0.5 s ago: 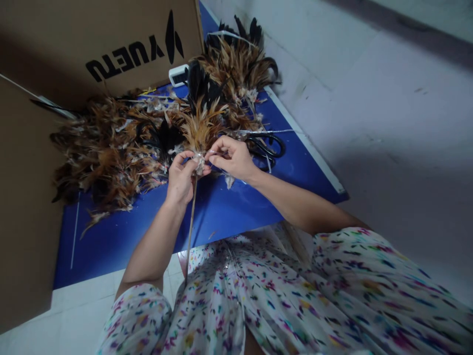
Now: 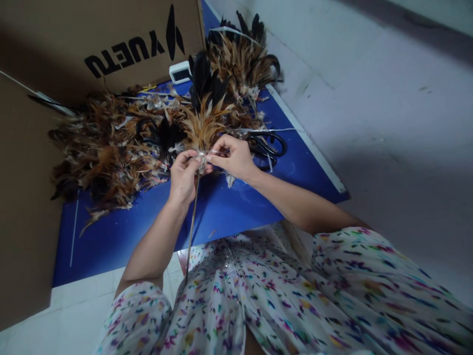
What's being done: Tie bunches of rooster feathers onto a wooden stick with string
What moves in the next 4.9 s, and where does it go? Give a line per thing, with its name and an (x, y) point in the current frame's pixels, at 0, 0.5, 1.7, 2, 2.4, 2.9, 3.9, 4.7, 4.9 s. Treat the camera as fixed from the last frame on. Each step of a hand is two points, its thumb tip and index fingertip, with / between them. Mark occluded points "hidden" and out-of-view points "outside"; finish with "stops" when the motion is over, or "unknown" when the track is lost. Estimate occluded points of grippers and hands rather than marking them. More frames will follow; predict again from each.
wooden stick with feather bunch: (202, 154) (203, 154) (206, 155) (207, 158) (210, 160) (208, 160) (212, 163) stops
white string: (213, 160) (233, 172) (240, 177) (241, 178) (243, 177) (243, 177) (247, 176) (219, 170) (219, 170)
left hand: (205, 155)/(195, 154) (206, 158)/(197, 156) (208, 165)/(207, 161) (208, 166)/(211, 163) (208, 164)/(208, 166) (210, 164)/(209, 166) (212, 163)/(209, 166) (217, 170)/(214, 170) (218, 170)/(214, 172)
right hand: (207, 157)/(214, 155) (208, 157)/(216, 151) (208, 166)/(214, 158) (210, 167)/(214, 161) (213, 162)/(212, 165) (213, 162)/(212, 165) (216, 171)/(217, 173) stops

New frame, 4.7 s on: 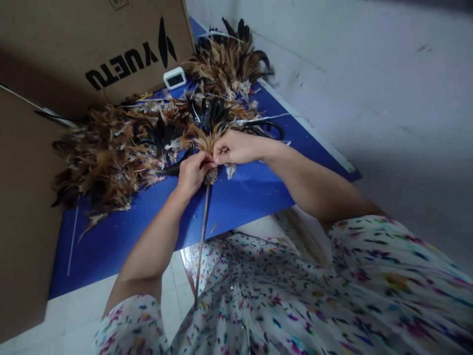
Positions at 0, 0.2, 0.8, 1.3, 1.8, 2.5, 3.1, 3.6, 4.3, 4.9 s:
white string: (217, 163) (216, 163) (217, 144) (235, 140) (233, 142) (228, 138) (234, 155) (232, 166) stops
right hand: (219, 164)/(217, 166) (217, 163)/(216, 166) (218, 137)/(212, 135) (220, 160)/(211, 157) (215, 162)/(214, 165) (216, 168)/(212, 168) (212, 161)/(211, 163) (215, 161)/(207, 161) (212, 162)/(206, 161) (213, 157)/(208, 157)

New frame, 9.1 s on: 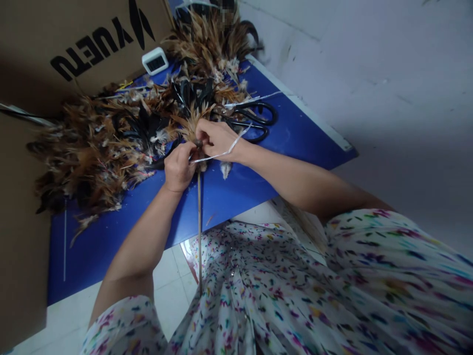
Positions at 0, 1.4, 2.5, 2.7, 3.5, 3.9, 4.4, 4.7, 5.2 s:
left hand: (196, 153)/(196, 148) (196, 153)/(197, 148) (196, 154)/(197, 149) (197, 154)/(198, 150) (196, 157)/(197, 152) (196, 157)/(198, 153) (196, 156)/(197, 152) (191, 154)/(194, 152) (185, 148)/(192, 147)
right hand: (205, 146)/(198, 144) (202, 149)/(197, 146) (204, 148)/(197, 149) (203, 151)/(199, 150) (203, 151)/(200, 151) (200, 153)/(201, 152) (202, 150)/(201, 152) (204, 149)/(204, 151) (210, 143)/(208, 144)

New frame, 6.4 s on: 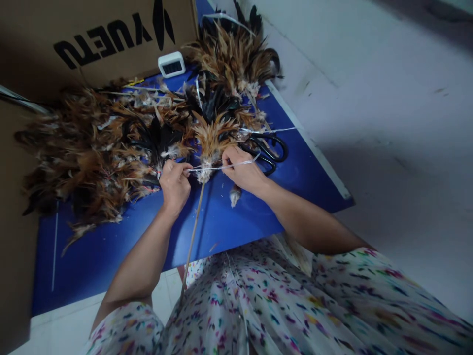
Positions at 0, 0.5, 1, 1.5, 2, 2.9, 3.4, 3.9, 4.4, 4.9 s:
white string: (225, 167) (220, 161) (222, 156) (244, 170) (247, 170) (212, 181) (258, 151) (243, 147) stops
left hand: (183, 170)/(193, 169) (191, 166)/(189, 167) (198, 156)/(193, 158) (209, 166)/(201, 167) (210, 174)/(213, 173) (210, 173)/(209, 174) (210, 174)/(209, 174) (209, 172)/(202, 171) (209, 173)/(204, 171) (207, 175)/(209, 172)
right hand: (227, 163)/(226, 164) (223, 165)/(223, 164) (217, 166)/(221, 165) (217, 174)/(217, 169) (212, 174)/(213, 170) (214, 176)/(215, 188) (215, 171)/(210, 173) stops

